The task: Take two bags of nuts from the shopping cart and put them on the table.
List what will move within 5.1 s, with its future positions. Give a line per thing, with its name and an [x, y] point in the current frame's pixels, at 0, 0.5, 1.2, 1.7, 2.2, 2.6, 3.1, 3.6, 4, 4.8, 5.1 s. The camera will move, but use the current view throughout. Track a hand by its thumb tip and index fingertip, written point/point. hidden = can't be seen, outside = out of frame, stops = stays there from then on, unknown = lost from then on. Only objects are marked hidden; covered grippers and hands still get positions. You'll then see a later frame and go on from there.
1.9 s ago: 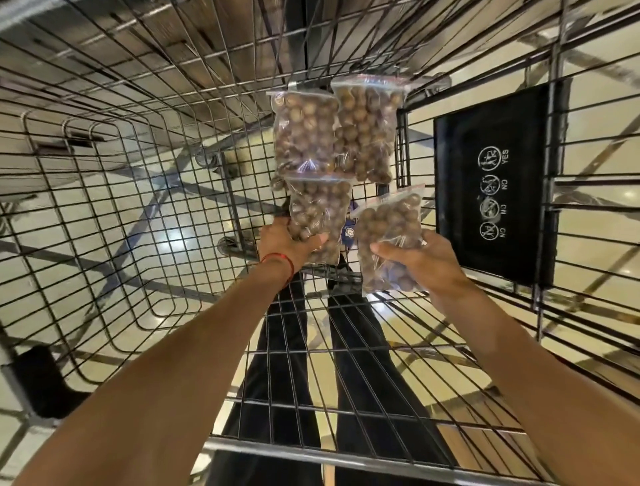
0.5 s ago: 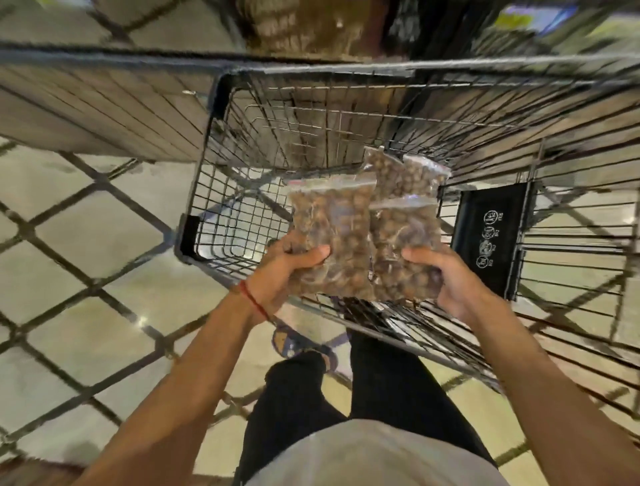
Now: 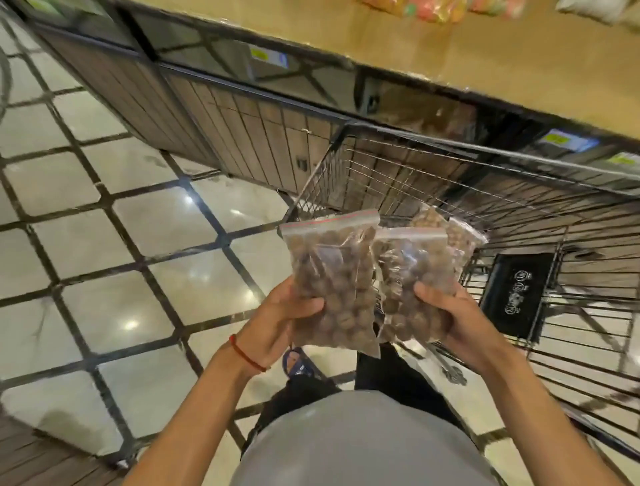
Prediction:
clear zip bag of round brown nuts: [334, 283] [175, 350] [32, 214] outside outside outside outside outside outside outside outside
clear zip bag of round brown nuts: [415, 286] [274, 306] [159, 180] [79, 104] outside outside outside outside outside outside outside
left hand: [331, 304]/[333, 274] [188, 340]/[215, 324] [51, 221]/[105, 233] outside/[20, 144] outside outside outside outside outside outside outside
right hand: [416, 300]/[401, 278] [264, 330]/[272, 294] [137, 178]/[172, 181] [61, 100]/[86, 106] outside outside outside outside outside outside outside

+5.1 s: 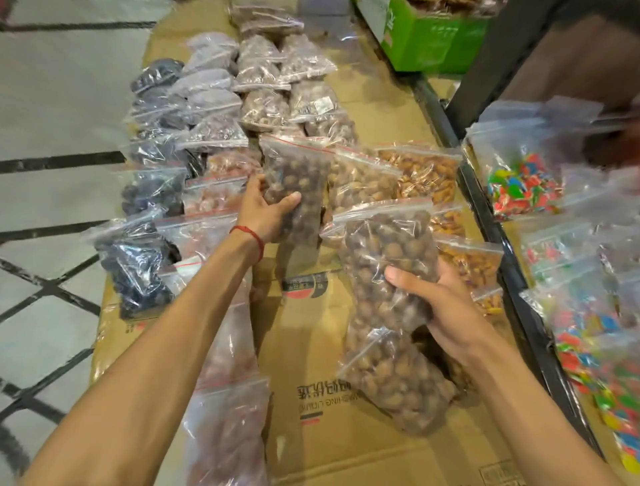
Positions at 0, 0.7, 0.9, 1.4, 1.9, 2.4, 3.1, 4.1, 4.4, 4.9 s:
clear zip bag of round brown nuts: [388, 263] [380, 267] [372, 265] [310, 237] [297, 241] [297, 248] [292, 242] [292, 248] stops
left hand: [295, 199]/[279, 184] [301, 222]/[281, 194] [287, 267]/[279, 238] [274, 296]/[264, 265] [278, 295]/[269, 263] [300, 282]/[259, 258] [309, 281]/[286, 251] [329, 359]/[324, 314] [395, 426]/[392, 368] outside/[557, 483]
right hand: [391, 280]/[388, 253] [382, 294]/[381, 256] [373, 291]/[369, 253] [306, 262]/[314, 234] [283, 255]/[311, 235] [322, 267]/[328, 243] [310, 254]/[315, 227] [385, 358]/[391, 314] [445, 438]/[454, 387] outside

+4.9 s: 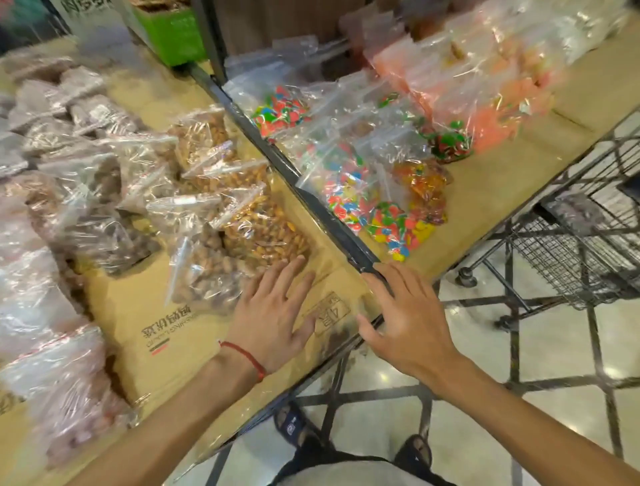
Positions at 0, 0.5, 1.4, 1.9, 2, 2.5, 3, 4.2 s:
left hand: [314, 314]/[304, 279] [559, 366]/[532, 328] outside outside outside outside outside [576, 207]/[555, 224]
right hand: [361, 313]/[368, 278] [593, 384]/[592, 347] outside outside outside outside outside [613, 199]/[610, 200]

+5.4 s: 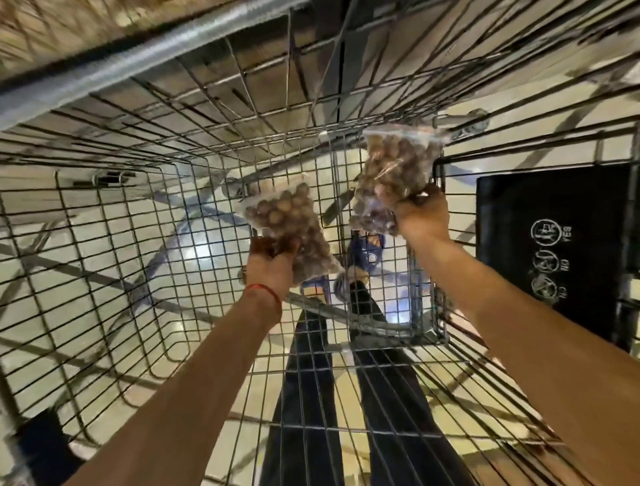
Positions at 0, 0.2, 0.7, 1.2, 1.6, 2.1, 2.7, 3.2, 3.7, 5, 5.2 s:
clear zip bag of round brown nuts: [290, 228] [292, 233] [287, 236] [264, 304] [186, 412] outside outside outside outside outside outside
clear zip bag of round brown nuts: [396, 175] [393, 182] [400, 235] [396, 329] [399, 402] outside outside outside outside outside outside
left hand: [298, 240]/[287, 234] [324, 237]/[300, 234] [304, 246]/[295, 242] [274, 324]/[274, 312] [191, 425]/[200, 410] outside unknown
right hand: [376, 194]/[391, 187] [368, 193]/[382, 193] [383, 258]/[389, 243] [373, 357]/[393, 308] [377, 471]/[394, 369] outside outside outside outside outside outside

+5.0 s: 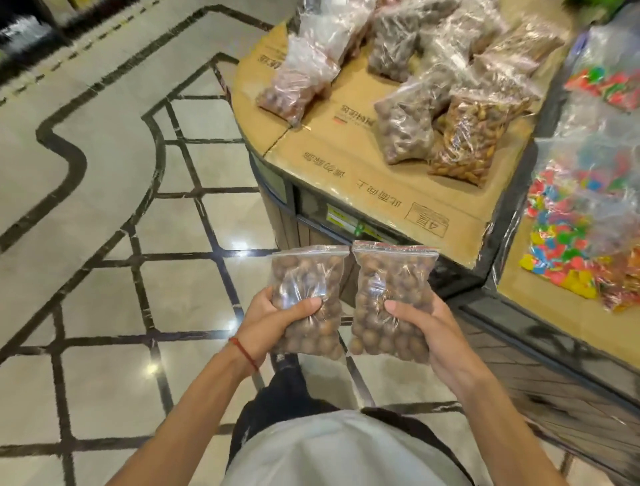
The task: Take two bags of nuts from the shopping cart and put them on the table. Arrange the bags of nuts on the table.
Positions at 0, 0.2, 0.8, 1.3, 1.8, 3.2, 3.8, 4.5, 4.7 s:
clear zip bag of round brown nuts: [309, 303] [290, 247] [336, 135] [371, 60] [390, 44] stops
clear zip bag of round brown nuts: [392, 301] [369, 256] [412, 154] [439, 100] [434, 80] [371, 93] [358, 82] [357, 89] [357, 89]
left hand: [321, 306]/[309, 291] [302, 250]/[293, 240] [338, 148]/[329, 140] [389, 55]/[365, 63] [396, 56]/[386, 49] [319, 77]/[324, 59] [308, 78]/[312, 64] [314, 94]/[319, 79] [312, 102]/[317, 83]
right hand: [382, 308]/[389, 283] [357, 253]/[369, 235] [407, 142]/[416, 142] [429, 87]/[444, 88] [417, 72]/[438, 71] [364, 68]/[380, 82] [353, 80]/[374, 70] [367, 105]/[388, 86] [368, 116]/[392, 98]

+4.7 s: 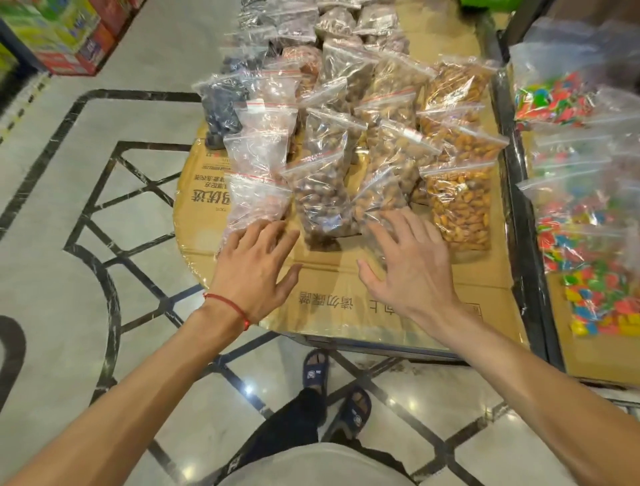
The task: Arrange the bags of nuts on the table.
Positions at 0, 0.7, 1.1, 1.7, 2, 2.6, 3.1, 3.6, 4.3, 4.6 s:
left hand: [296, 265]/[288, 234] [265, 187]/[267, 153] [269, 138]/[271, 109] [324, 75]/[318, 57] [336, 73]/[329, 69] [333, 76]/[326, 74] [340, 76]/[335, 85] [334, 69]/[323, 59] [332, 147]/[314, 143] [330, 142]/[321, 143]
right hand: [365, 258]/[378, 223] [314, 193]/[339, 162] [325, 137]/[356, 114] [346, 79]/[363, 65] [355, 54]/[376, 61] [347, 63]/[369, 56] [357, 79]/[379, 76] [354, 65]/[366, 56] [345, 128]/[370, 139] [336, 126]/[358, 121]

